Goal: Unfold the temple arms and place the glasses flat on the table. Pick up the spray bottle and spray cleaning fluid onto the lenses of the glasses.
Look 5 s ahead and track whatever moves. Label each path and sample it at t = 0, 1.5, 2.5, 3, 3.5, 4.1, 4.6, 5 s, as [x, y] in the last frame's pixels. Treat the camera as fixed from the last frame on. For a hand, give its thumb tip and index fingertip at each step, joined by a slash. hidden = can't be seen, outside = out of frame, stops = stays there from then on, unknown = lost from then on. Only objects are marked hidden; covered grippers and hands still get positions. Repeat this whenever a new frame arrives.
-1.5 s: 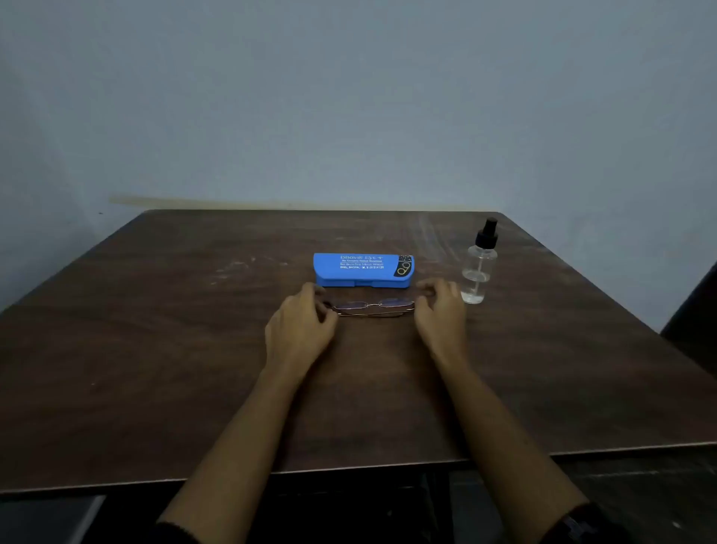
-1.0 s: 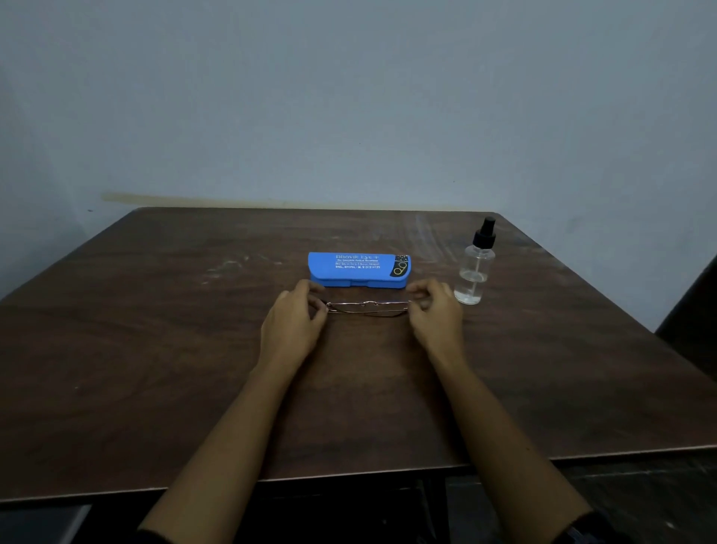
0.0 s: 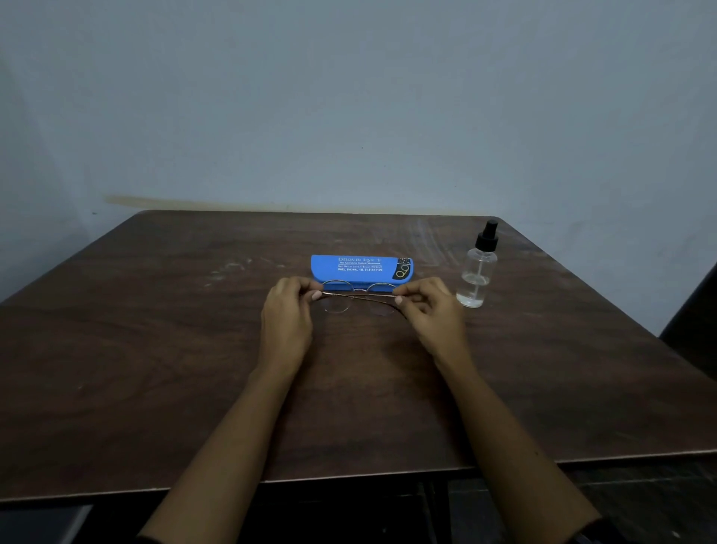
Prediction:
thin metal-framed glasses: [360, 295] [367, 309] [373, 311] [371, 309] [370, 307] [372, 295] stops
left hand: [311, 289]/[317, 290] [322, 296]/[332, 293] [325, 299]/[334, 292] [324, 298]/[332, 291] [321, 298]/[327, 287] [323, 292]/[329, 296] stops
right hand: [400, 299]/[396, 292] [405, 313]/[398, 306] [404, 298]/[404, 298] [420, 290]/[417, 293] [422, 290]/[420, 286] [428, 288]/[423, 274] [452, 264]/[503, 227] [458, 268]/[496, 218]

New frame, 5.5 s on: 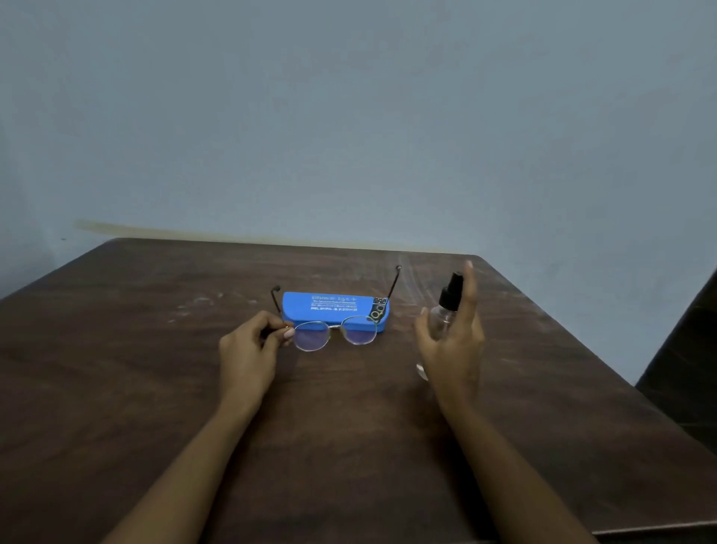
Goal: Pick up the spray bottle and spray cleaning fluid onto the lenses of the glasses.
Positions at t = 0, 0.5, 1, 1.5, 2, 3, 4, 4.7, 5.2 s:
thin metal-framed glasses: [335, 328] [298, 311] [294, 307] [301, 313] [301, 314] [297, 308] [297, 308] [297, 309] [280, 290]
clear spray bottle with black nozzle: [440, 325] [356, 344] [323, 349] [328, 357] [330, 357] [359, 343] [359, 343] [359, 341] [350, 340]
left hand: [286, 331]/[286, 336] [244, 323]/[253, 320] [236, 323]/[247, 319] [248, 322]/[257, 320] [252, 321]/[260, 320] [238, 323]/[247, 318] [235, 324]/[245, 320] [236, 323]/[245, 319] [244, 312]/[247, 315]
right hand: [423, 307]/[470, 262] [331, 335]/[337, 276] [300, 343]/[284, 291] [305, 349]/[288, 296] [306, 349]/[293, 298] [336, 334]/[333, 289] [336, 333]/[335, 289] [337, 332]/[337, 279] [330, 331]/[328, 273]

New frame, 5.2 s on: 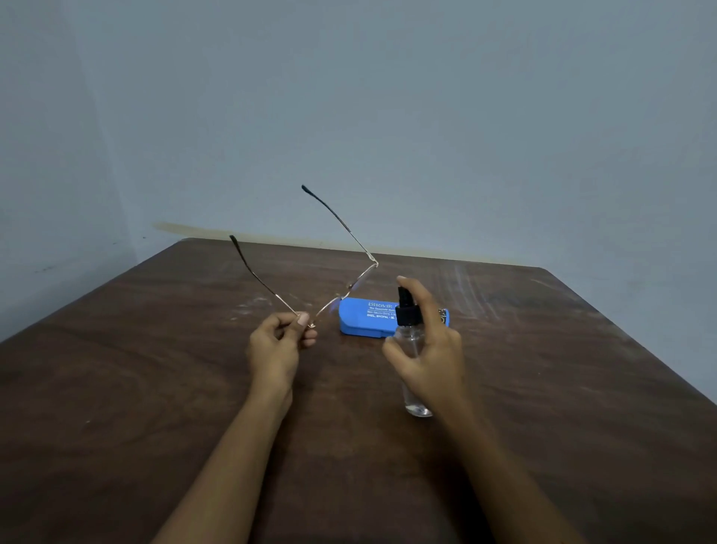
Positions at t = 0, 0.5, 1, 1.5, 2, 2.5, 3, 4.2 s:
thin metal-framed glasses: [339, 295] [358, 287] [358, 291] [371, 304] [372, 307] [371, 306] [372, 305] [393, 325]
clear spray bottle with black nozzle: [411, 351] [381, 359] [379, 357] [422, 341] [425, 342] [425, 343] [427, 342] [532, 330]
left hand: [304, 315]/[307, 318] [321, 328]/[328, 320] [321, 332]/[328, 322] [328, 336]/[334, 329] [328, 339]/[340, 332] [328, 336]/[339, 333] [329, 336]/[339, 329] [346, 336]/[353, 336]
right hand: [392, 340]/[394, 280] [356, 355]/[352, 293] [358, 355]/[353, 294] [403, 333]/[411, 275] [403, 335]/[412, 273] [405, 336]/[411, 279] [410, 334]/[421, 276] [512, 321]/[546, 287]

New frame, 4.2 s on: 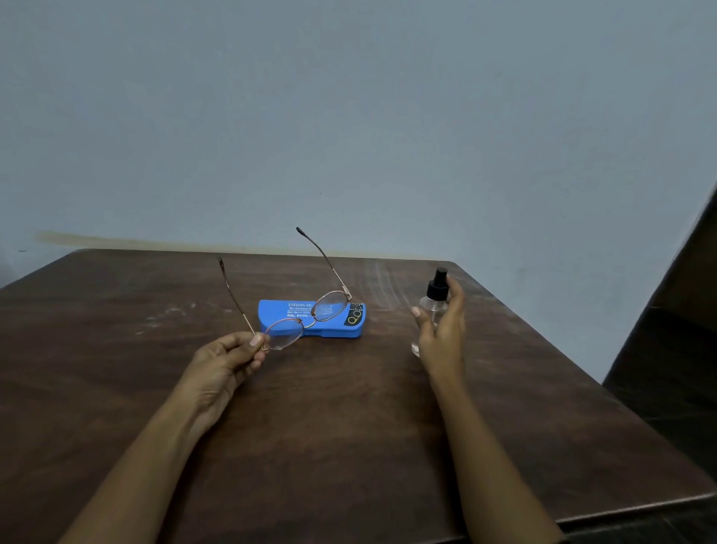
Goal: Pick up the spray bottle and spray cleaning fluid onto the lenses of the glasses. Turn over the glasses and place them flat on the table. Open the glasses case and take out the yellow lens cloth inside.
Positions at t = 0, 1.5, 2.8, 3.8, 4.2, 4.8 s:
thin metal-framed glasses: [309, 322] [314, 344] [316, 338] [315, 345] stops
left hand: [263, 337]/[270, 336] [261, 338]/[268, 337] [263, 352]/[269, 336] [246, 360]/[266, 342] [259, 326]/[252, 302] [278, 326]/[264, 288]
right hand: [416, 308]/[442, 276] [358, 332]/[359, 324] [368, 339]/[360, 341] [372, 346]/[366, 341] [368, 332]/[356, 314] [334, 320]/[331, 305]

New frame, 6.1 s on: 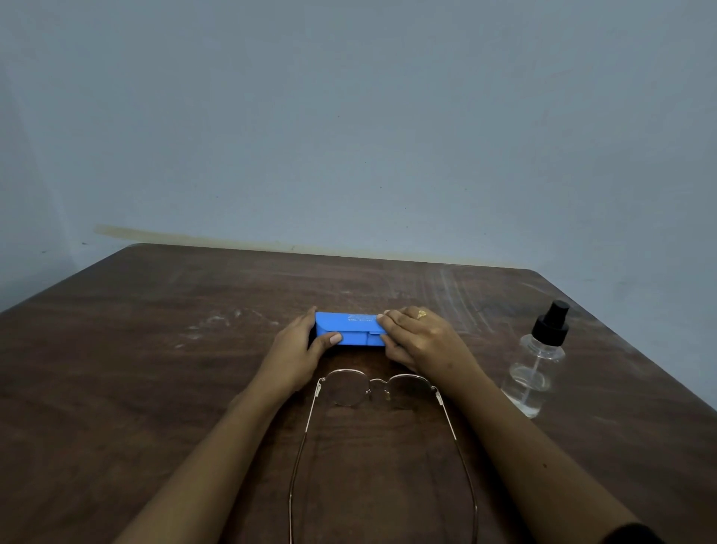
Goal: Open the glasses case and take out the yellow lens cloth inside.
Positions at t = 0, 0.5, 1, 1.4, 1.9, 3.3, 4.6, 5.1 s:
yellow lens cloth: hidden hidden [373, 341] [373, 341] [373, 341] [374, 336] [360, 302] [354, 307]
left hand: [338, 330]/[320, 303] [337, 331]/[322, 300] [335, 349]/[318, 292] [332, 349]/[323, 302] [335, 349]/[321, 302] [338, 352]/[316, 304] [341, 296]/[347, 295] [339, 292]/[339, 286]
right hand: [384, 330]/[383, 317] [384, 328]/[382, 316] [414, 314]/[407, 299] [446, 302]/[435, 297] [442, 307]/[439, 301] [416, 324]/[418, 329] [389, 296]/[378, 291] [368, 320]/[355, 317]

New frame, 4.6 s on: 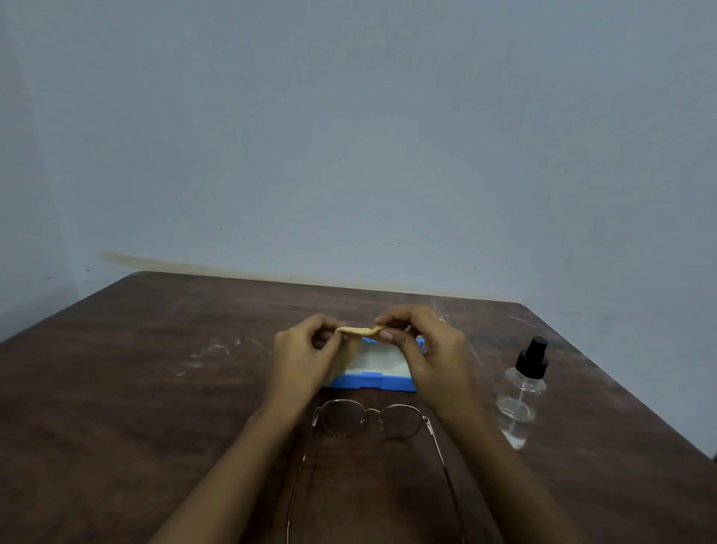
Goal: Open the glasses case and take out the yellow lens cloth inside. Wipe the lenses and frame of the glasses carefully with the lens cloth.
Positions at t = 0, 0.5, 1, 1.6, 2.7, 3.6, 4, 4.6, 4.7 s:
thin metal-framed glasses: [372, 413] [372, 413] [372, 413] [372, 413] [373, 412] [352, 386] [366, 374] stops
yellow lens cloth: [356, 333] [351, 338] [375, 335] [369, 357] [445, 415] [388, 445] [322, 388] [332, 383] [335, 384]
left hand: [339, 327]/[344, 326] [337, 323]/[338, 318] [354, 331]/[356, 312] [360, 330]/[363, 327] [314, 431]/[328, 418] [303, 392]/[291, 410] [308, 392]/[297, 403] stops
right hand: [384, 329]/[374, 323] [364, 351]/[352, 347] [380, 343]/[366, 322] [375, 339]/[369, 337] [451, 398]/[441, 400] [393, 417]/[385, 419] [331, 402]/[336, 405] [328, 428]/[327, 410] [331, 422]/[327, 410]

